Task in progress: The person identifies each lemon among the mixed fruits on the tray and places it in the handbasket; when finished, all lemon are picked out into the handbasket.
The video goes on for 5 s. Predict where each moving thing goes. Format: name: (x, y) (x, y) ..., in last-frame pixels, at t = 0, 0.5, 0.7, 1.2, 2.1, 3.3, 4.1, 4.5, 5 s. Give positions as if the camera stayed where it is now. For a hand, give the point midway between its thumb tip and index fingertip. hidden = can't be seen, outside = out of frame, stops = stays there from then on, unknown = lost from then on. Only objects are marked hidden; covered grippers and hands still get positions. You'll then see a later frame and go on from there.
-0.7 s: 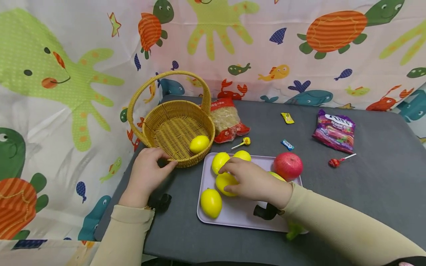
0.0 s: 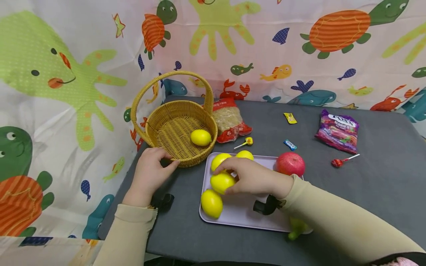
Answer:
yellow lemon: (222, 183) (192, 147) (184, 147) (183, 152) (192, 152) stops
yellow lemon: (212, 203) (212, 203) (212, 203) (212, 203) (214, 204) (205, 151) (174, 139) (171, 150) (173, 150)
right hand: (221, 181) (191, 147) (183, 145) (180, 151) (206, 186) (204, 151) (173, 140) (173, 144) (194, 135)

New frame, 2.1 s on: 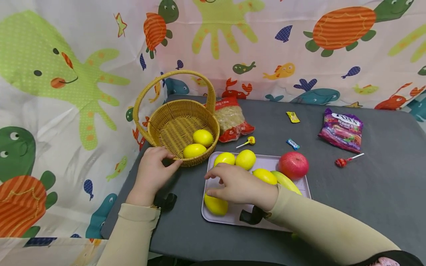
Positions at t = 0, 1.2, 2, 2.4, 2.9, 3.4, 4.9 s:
yellow lemon: (216, 203) (207, 151) (176, 139) (173, 149) stops
yellow lemon: (264, 177) (264, 177) (264, 177) (264, 177) (264, 177) (264, 177) (206, 127)
right hand: (208, 186) (206, 151) (175, 139) (176, 144) (196, 135) (251, 163) (204, 127)

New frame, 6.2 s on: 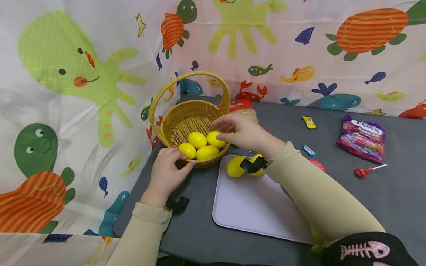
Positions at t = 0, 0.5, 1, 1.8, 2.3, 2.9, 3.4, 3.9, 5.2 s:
yellow lemon: (257, 165) (258, 165) (257, 169) (208, 124) (204, 126) stops
yellow lemon: (236, 167) (236, 167) (236, 167) (236, 167) (236, 167) (236, 167) (236, 167) (241, 190) (196, 137)
right hand: (215, 134) (254, 163) (255, 169) (208, 123) (203, 126) (206, 125) (229, 160) (237, 190) (196, 136)

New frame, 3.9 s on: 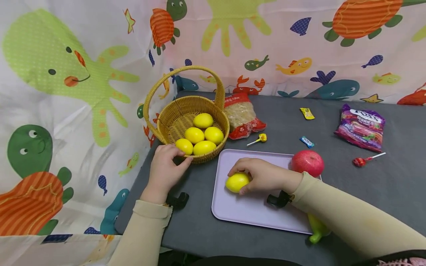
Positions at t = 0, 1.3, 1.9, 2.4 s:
yellow lemon: (238, 183) (190, 131) stops
right hand: (235, 183) (193, 132) (192, 134) (194, 131)

